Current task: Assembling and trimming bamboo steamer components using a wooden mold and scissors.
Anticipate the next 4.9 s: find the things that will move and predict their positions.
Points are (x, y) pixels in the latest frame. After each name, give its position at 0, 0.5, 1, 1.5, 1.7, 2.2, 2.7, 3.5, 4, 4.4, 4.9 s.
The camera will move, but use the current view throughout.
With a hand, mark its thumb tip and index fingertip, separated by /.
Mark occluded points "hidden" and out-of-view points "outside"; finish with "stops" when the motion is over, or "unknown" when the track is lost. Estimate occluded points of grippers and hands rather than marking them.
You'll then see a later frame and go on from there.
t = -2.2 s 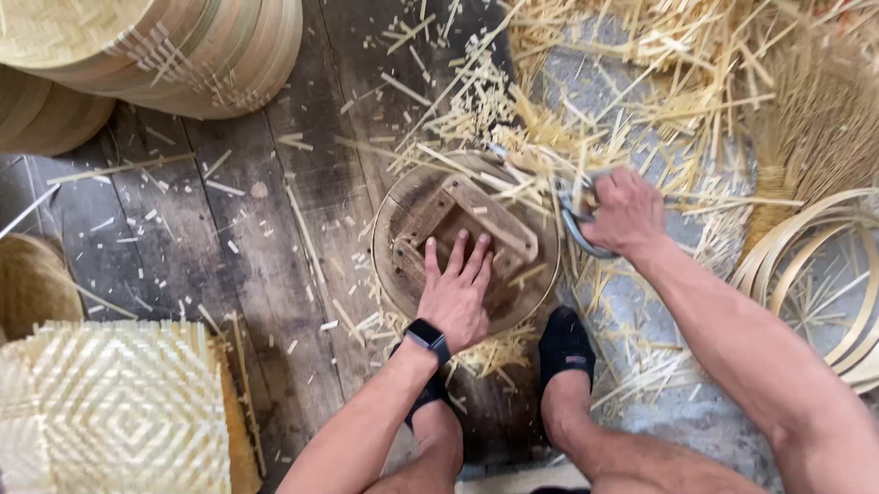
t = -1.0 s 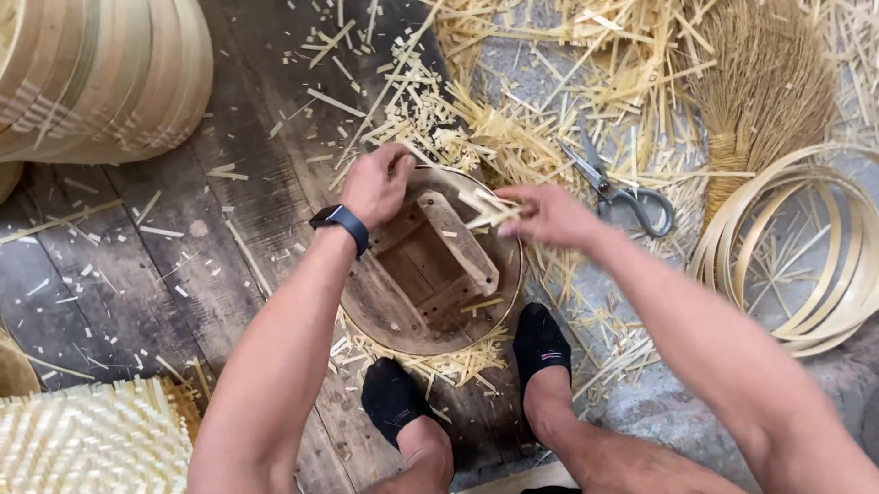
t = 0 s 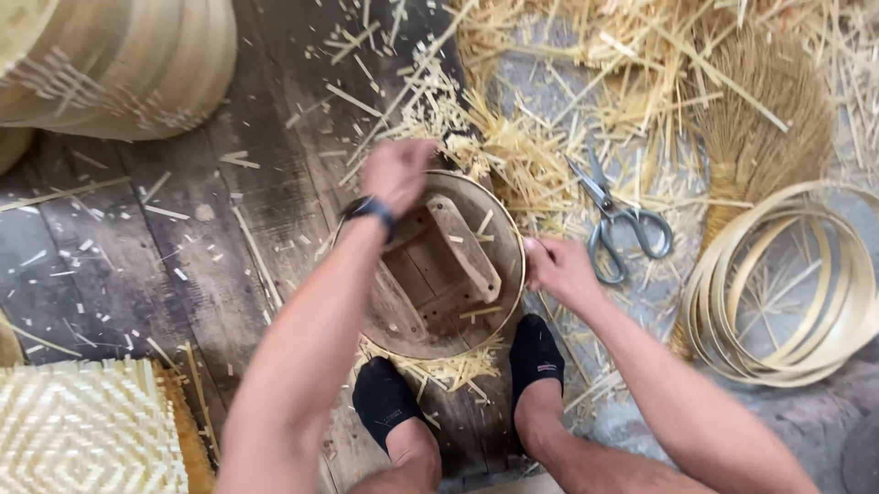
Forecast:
round wooden mold: (430, 263) (434, 267) (436, 253) (434, 261) (450, 264) (571, 382) (520, 305) (394, 282) stops
round woven bamboo tray: (430, 265) (435, 266) (439, 249) (433, 267) (393, 263) (353, 275) (371, 290) (409, 220) outside outside hidden
square woven bamboo mat: (82, 432) (82, 432) (82, 432) (82, 432) (82, 432) (82, 432) (82, 432) (82, 432) (82, 432) (82, 432) outside
left hand: (430, 140)/(424, 145) (348, 242)/(342, 240) (373, 300)/(364, 301) (409, 325)/(398, 326) (394, 325)/(362, 287) (274, 301)/(283, 281) (224, 255)/(264, 247) (410, 338)/(430, 304) outside outside (196, 422)/(53, 440)
right hand: (523, 249)/(525, 254) (522, 264)/(525, 247) (527, 286)/(534, 284) (435, 310)/(444, 250) (429, 266)/(438, 221) (548, 275)/(503, 258) (550, 294)/(509, 291) (525, 314)/(523, 316) (523, 314)/(528, 320) (523, 317)/(528, 324) (517, 309)/(525, 318)

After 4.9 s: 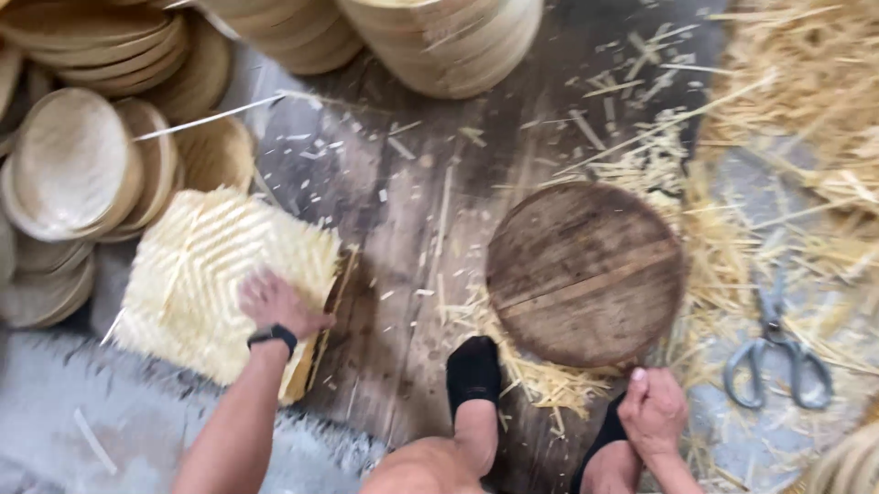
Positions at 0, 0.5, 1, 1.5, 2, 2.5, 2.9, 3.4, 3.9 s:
square woven bamboo mat: (227, 288) (292, 211) (599, 269) (603, 271) (663, 292) (594, 264) (603, 264) (608, 257) (608, 257)
left hand: (334, 315)/(257, 267) (333, 283)/(334, 250) (545, 299)/(517, 248) (500, 273)/(488, 269) (586, 377)/(592, 363) (501, 268)/(479, 260) (505, 260)/(471, 220) (426, 212)/(381, 129) (457, 252)/(447, 146)
right hand: (638, 375)/(639, 389) (650, 359)/(648, 370) (697, 327)/(701, 326) (636, 316)/(671, 273) (599, 338)/(608, 303) (606, 327)/(618, 281) (851, 478)/outside outside outside

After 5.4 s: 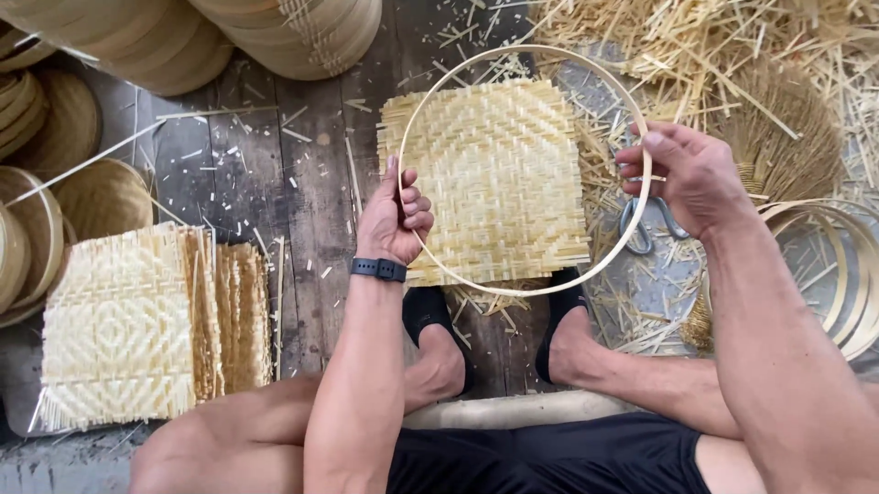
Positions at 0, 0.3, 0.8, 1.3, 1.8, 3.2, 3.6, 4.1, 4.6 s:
thin bamboo hoop: (523, 170) (505, 157) (504, 147) (523, 142) (470, 160) (468, 172) (466, 168) (467, 174) (467, 165)
left hand: (388, 158)/(408, 176) (367, 165)/(386, 163) (394, 166)/(381, 157) (375, 168)/(393, 165) (384, 192)/(372, 176) (389, 210)/(383, 206) (393, 207)/(385, 203) (393, 211)/(384, 203) (392, 215)/(385, 209)
right hand: (650, 132)/(631, 135) (619, 144)/(616, 121) (619, 158)/(623, 110) (639, 144)/(644, 111) (561, 157)/(563, 142) (543, 173)/(550, 166) (544, 172)/(550, 167) (546, 182)/(551, 174) (546, 172)/(551, 168)

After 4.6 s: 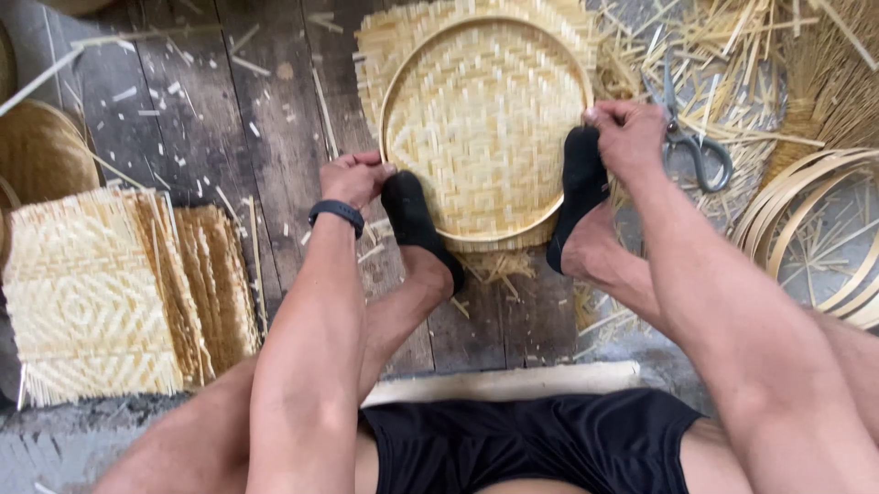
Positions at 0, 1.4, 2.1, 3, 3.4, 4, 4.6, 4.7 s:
metal scissors: (683, 134) (683, 134) (683, 134) (683, 134) (683, 134) (683, 134) (660, 136) (660, 148)
square woven bamboo mat: (483, 126) (503, 121) (515, 111) (471, 158) (471, 158) (536, 45) (548, 120) (537, 133)
thin bamboo hoop: (486, 128) (508, 104) (520, 87) (471, 164) (471, 164) (541, 49) (552, 115) (540, 128)
left hand: (390, 171)/(382, 161) (487, 29)/(480, 44) (420, 5)/outside (342, 106)/(327, 127) (344, 114)/(342, 127) (320, 110)/(344, 92) (509, 69)/(487, 12) (521, 82)/(500, 37)
right hand: (590, 117)/(596, 111) (547, 12)/(549, 39) outside outside (667, 164)/(669, 153) (671, 54)/(612, 62) (637, 165)/(659, 150) (648, 188)/(687, 165)

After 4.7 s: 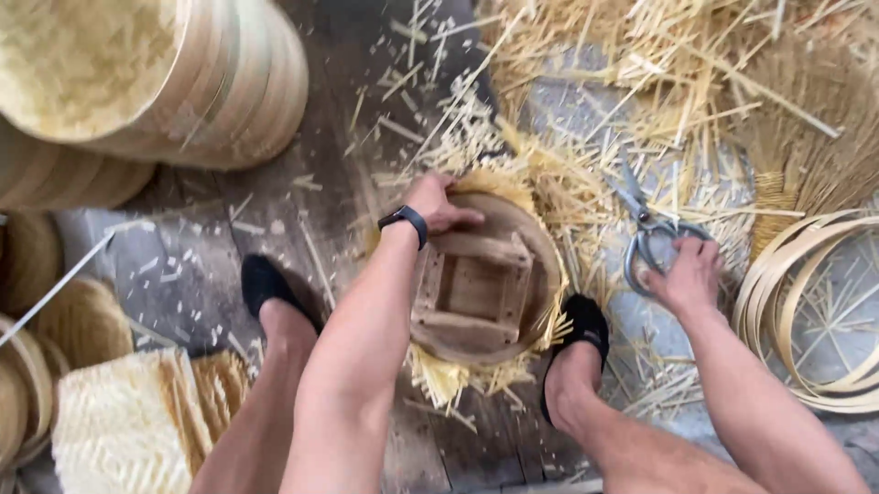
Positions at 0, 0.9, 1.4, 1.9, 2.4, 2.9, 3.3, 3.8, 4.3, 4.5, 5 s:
metal scissors: (650, 229) (575, 251) (577, 232) (584, 226) (593, 221) (586, 199) (579, 205) (579, 206) (560, 203) (555, 196) (553, 196)
round wooden mold: (475, 277) (473, 266) (475, 261) (476, 264) (470, 261) (466, 254) (463, 259) (459, 262) stops
square woven bamboo mat: (475, 280) (472, 268) (476, 261) (476, 262) (473, 255) (468, 248) (466, 253) stops
thin bamboo hoop: (475, 277) (475, 266) (479, 257) (479, 260) (476, 255) (471, 248) (468, 253) (466, 255) stops
left hand: (479, 208)/(457, 168) (492, 223)/(414, 241) (520, 235)/(432, 224) (527, 250)/(449, 213) (525, 273)/(473, 210) (513, 289)/(491, 214) (498, 306)/(502, 229) (496, 310)/(490, 241) (512, 290)/(459, 243) (512, 295)/(465, 242) (496, 314)/(470, 250)
right hand: (647, 270)/(685, 241) (574, 273)/(608, 254) (585, 250)/(611, 232) (599, 234)/(622, 225) (609, 234)/(620, 226) (610, 210)/(621, 207) (603, 213)/(616, 214) (595, 226)/(609, 213) (585, 210)/(594, 205) (562, 220)/(595, 182) (565, 211)/(586, 187)

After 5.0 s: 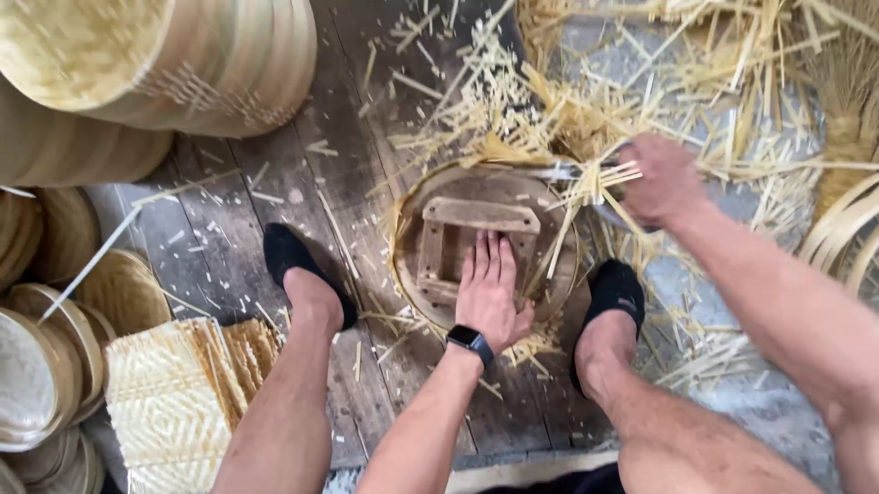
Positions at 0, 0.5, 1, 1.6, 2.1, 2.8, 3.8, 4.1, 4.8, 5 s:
metal scissors: (591, 176) (588, 174) (603, 173) (579, 186) (589, 181) (563, 175) (651, 187) (599, 199) (668, 144) (692, 156)
round wooden mold: (483, 250) (489, 251) (484, 252) (472, 251) (479, 246) (485, 248) (477, 251) (492, 254) (495, 255) (500, 262)
square woven bamboo mat: (483, 250) (489, 251) (484, 252) (472, 251) (479, 246) (485, 248) (477, 251) (492, 254) (495, 255) (500, 262)
thin bamboo hoop: (483, 250) (489, 251) (484, 252) (472, 251) (479, 246) (485, 248) (477, 251) (492, 254) (495, 255) (500, 262)
left hand: (527, 304)/(498, 237) (509, 324)/(507, 251) (566, 253)/(476, 226) (530, 264)/(474, 222) (523, 285)/(502, 223) (511, 307)/(519, 246) (537, 282)/(512, 250) (544, 253)/(470, 217) (478, 192)/(457, 174) (500, 165)/(490, 173)
right hand: (606, 191)/(631, 162) (630, 176)/(631, 167) (620, 196)/(646, 168) (600, 208)/(619, 186) (607, 202)/(630, 180) (572, 193)/(610, 161) (643, 211)/(680, 192) (621, 231)/(643, 190) (650, 181)/(702, 161) (627, 232)/(627, 221)

